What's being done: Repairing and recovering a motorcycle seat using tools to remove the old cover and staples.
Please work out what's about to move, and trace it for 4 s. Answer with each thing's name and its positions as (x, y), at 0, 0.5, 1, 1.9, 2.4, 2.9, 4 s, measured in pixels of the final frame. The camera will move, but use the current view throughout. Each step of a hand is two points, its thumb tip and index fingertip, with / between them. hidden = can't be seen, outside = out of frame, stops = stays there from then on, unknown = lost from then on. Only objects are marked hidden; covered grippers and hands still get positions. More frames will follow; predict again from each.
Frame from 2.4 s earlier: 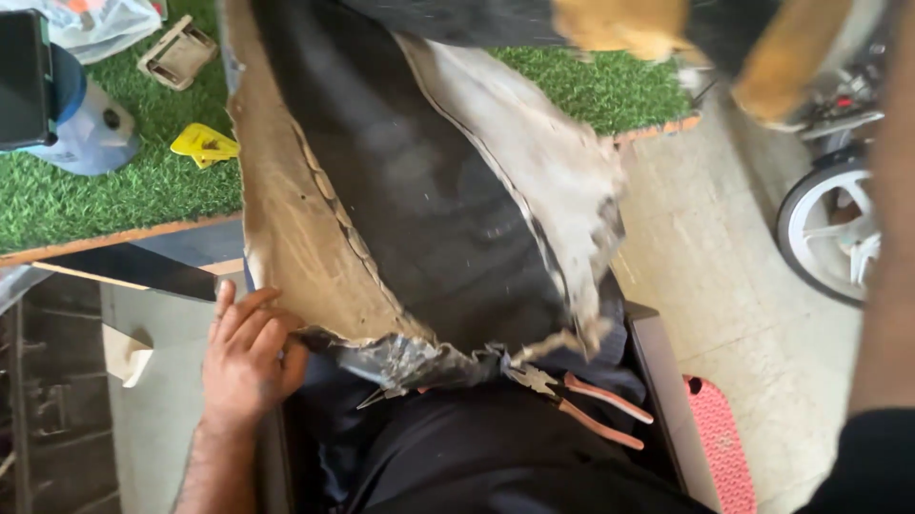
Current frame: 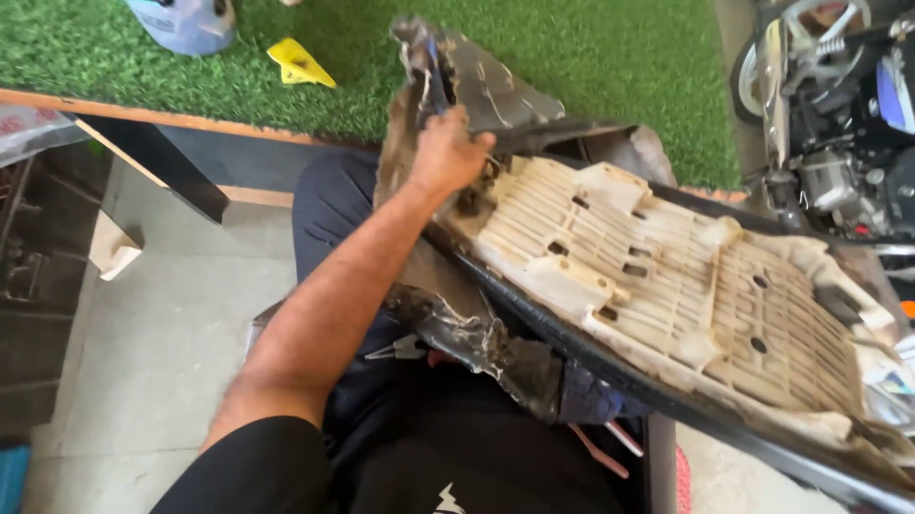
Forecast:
old black seat cover with beige lining: (465, 243) (477, 273) (480, 274) (531, 262) (556, 231) (567, 198) (566, 229)
motorcycle seat with cream plastic base: hidden hidden (661, 287) (637, 277) (721, 249) (820, 245) (732, 144)
left hand: (483, 135)/(454, 103) (478, 110)/(471, 125) (465, 96)/(454, 105) (526, 32)/(519, 29) (468, 154)/(461, 118) (458, 141)/(459, 93) (467, 227)/(451, 165)

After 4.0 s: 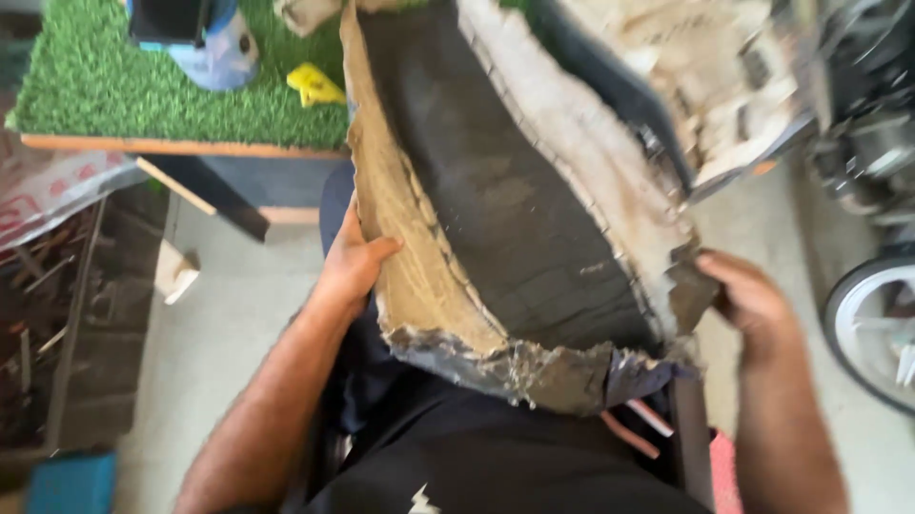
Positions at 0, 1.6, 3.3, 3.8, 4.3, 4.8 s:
old black seat cover with beige lining: (515, 214) (547, 232) (21, 488) (186, 371) stops
red-handled needle-nose pliers: (335, 400) (335, 400) (335, 400) (335, 400) (335, 400) (452, 365)
pink-handled combination pliers: (633, 425) (633, 425) (633, 425) (633, 425) (633, 425) (585, 418)
left hand: (400, 243)/(376, 184) (540, 197)/(474, 154) (52, 513)/(7, 482) (231, 423)/(206, 407) (356, 352)/(351, 299) (438, 374)/(438, 336)
right hand: (709, 255)/(688, 251) (602, 223)/(599, 202) unknown

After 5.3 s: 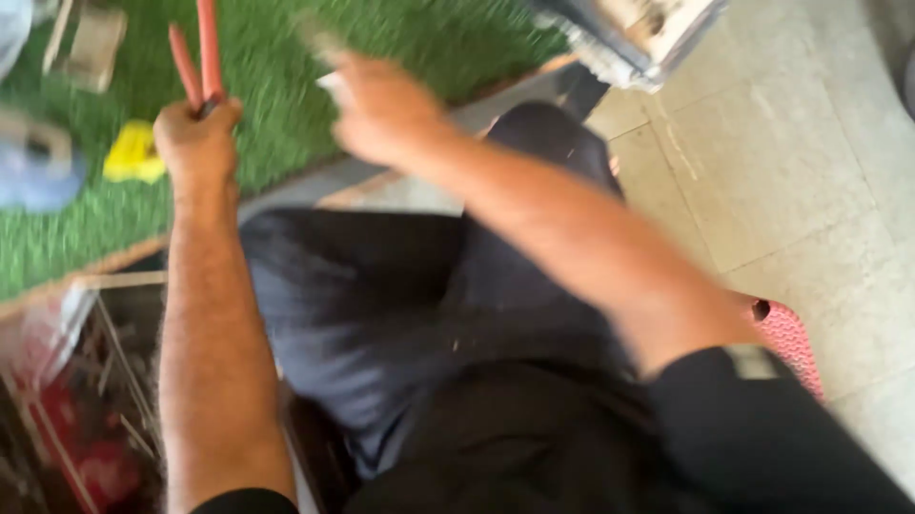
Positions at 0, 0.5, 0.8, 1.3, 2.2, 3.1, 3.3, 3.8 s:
motorcycle seat with cream plastic base: (629, 31) (629, 31) outside outside (409, 166) (495, 141) (500, 122) (494, 116)
red-handled needle-nose pliers: (203, 93) (206, 74) (200, 105) (200, 105) (200, 105) hidden hidden hidden
pink-handled combination pliers: (336, 69) (271, 80) (279, 112) stops
left hand: (237, 104)/(231, 111) (284, 123)/(217, 84) outside outside (229, 248)/(278, 207) (378, 337)/(359, 287) (403, 346)/(371, 289) (397, 336)/(380, 290)
right hand: (348, 120)/(333, 55) (344, 170)/(338, 83) (596, 142)/(637, 86) (604, 167)/(632, 140) (652, 231)/(645, 217) (623, 198)/(604, 167) (608, 200)/(577, 167) (608, 210)/(582, 176)

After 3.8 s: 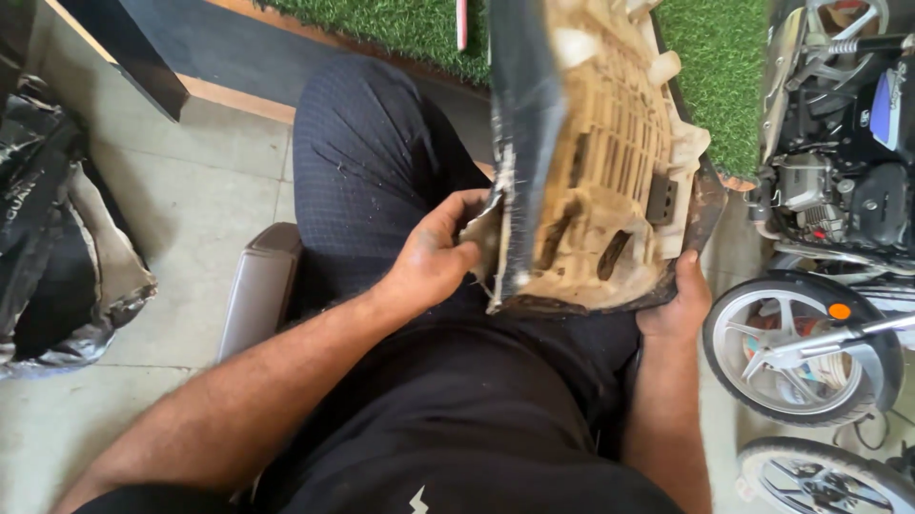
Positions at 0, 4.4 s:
motorcycle seat with cream plastic base: (600, 143) (560, 178)
left hand: (483, 247)/(500, 200) (644, 213)/(652, 171)
right hand: (694, 255)/(672, 223) (753, 404)/(784, 373)

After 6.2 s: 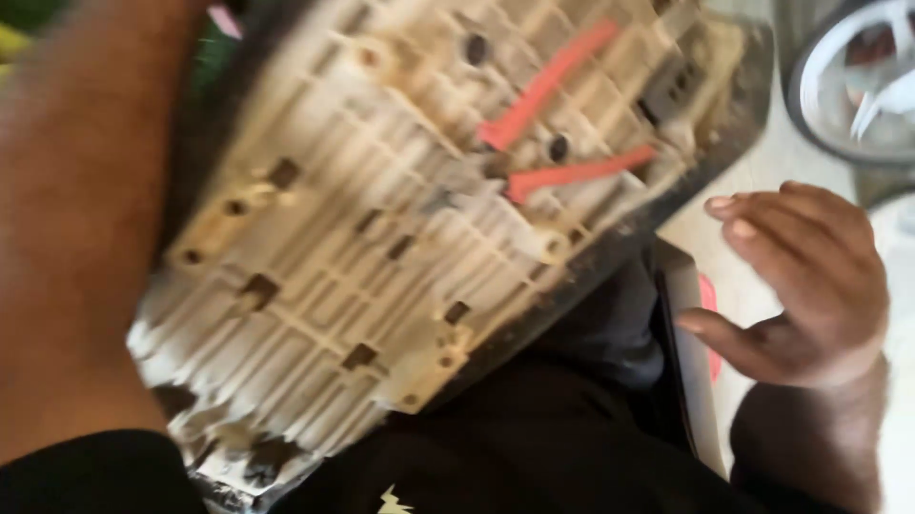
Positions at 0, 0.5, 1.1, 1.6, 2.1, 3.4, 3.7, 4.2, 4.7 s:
motorcycle seat with cream plastic base: (407, 228) (407, 228) (407, 228) (339, 234) (299, 252) (346, 243) stops
pink-handled combination pliers: hidden hidden (753, 309) (680, 261) (677, 268) (708, 275) (694, 289) (706, 262) (673, 267)
yellow triangular tray: hidden hidden hidden hidden hidden outside outside (169, 220) (311, 233)
right hand: (671, 319)/(728, 222) (721, 392)/(771, 277) (720, 399)/(706, 306) (748, 333)/(658, 265) (723, 329)/(672, 257) (665, 322)/(651, 303) (658, 328)/(641, 311) (664, 319)/(651, 303) (643, 327)/(632, 303)

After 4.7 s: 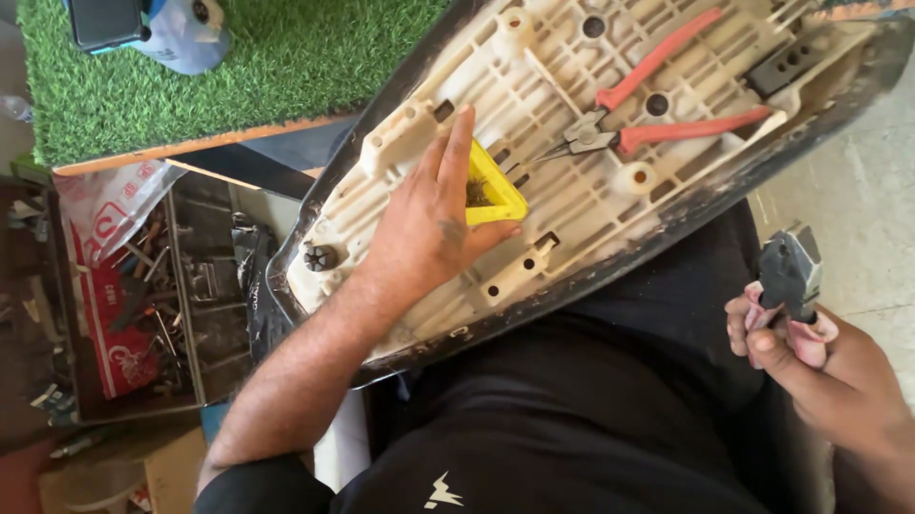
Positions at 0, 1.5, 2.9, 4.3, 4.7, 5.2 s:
motorcycle seat with cream plastic base: (536, 171) (536, 171) (536, 171) (481, 187) (446, 194) (435, 194)
pink-handled combination pliers: (789, 300) (569, 219) (606, 210) (662, 261) (665, 247) (706, 235)
yellow triangular tray: (486, 190) (470, 198) (494, 178) (508, 164) stops
left hand: (518, 238)/(462, 109) (495, 257)/(421, 127) (486, 184)/(480, 182) (355, 198)/(318, 162) (350, 195)/(325, 172) (345, 203)/(336, 180)
right hand: (753, 339)/(741, 320) (624, 248)/(621, 194) (642, 257)/(654, 165) (764, 273)/(673, 214) (773, 259)/(670, 204) (807, 249)/(706, 185)

